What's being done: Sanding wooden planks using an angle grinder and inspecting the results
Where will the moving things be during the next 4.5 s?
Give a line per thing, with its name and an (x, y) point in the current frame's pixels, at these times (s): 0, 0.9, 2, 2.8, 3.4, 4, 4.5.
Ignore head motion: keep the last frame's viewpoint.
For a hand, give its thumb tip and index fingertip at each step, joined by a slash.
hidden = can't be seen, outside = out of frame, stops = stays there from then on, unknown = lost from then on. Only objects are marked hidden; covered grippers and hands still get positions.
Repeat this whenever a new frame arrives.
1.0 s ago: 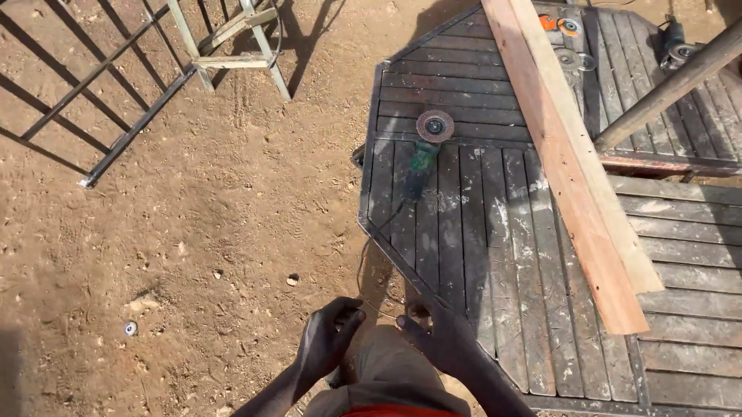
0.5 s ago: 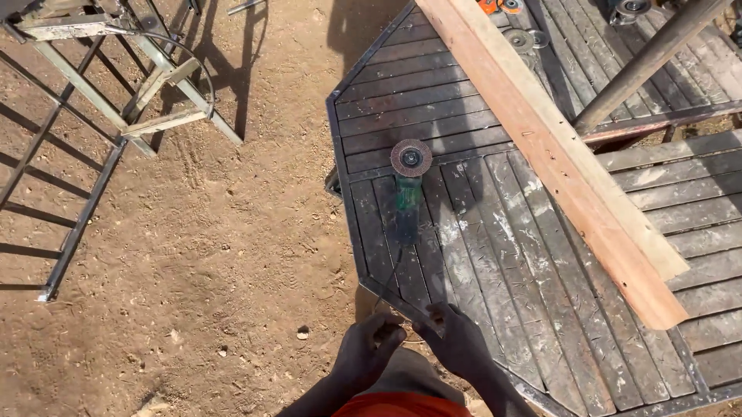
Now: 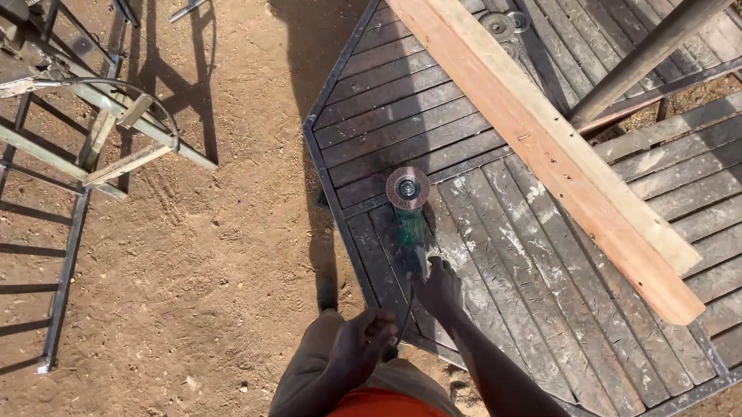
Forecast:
green angle grinder with flap disc: (409, 220) (421, 305) (392, 336) (392, 336) (392, 336) (410, 338) (409, 329)
reddish wooden plank: (524, 137) (524, 137) (524, 137) (460, 109) (393, 143) (364, 154) (373, 144)
left hand: (393, 328)/(393, 321) (362, 208)/(366, 206) (466, 106)/(485, 86) (456, 107)/(478, 94) (386, 149)/(408, 139) (361, 165)/(385, 144) (376, 180)/(402, 160)
right hand: (410, 276)/(428, 262) (417, 330)/(433, 299) (516, 157)/(541, 146) (488, 146)/(520, 134) (418, 184)/(453, 171) (442, 298)/(452, 284) (392, 286)/(431, 280)

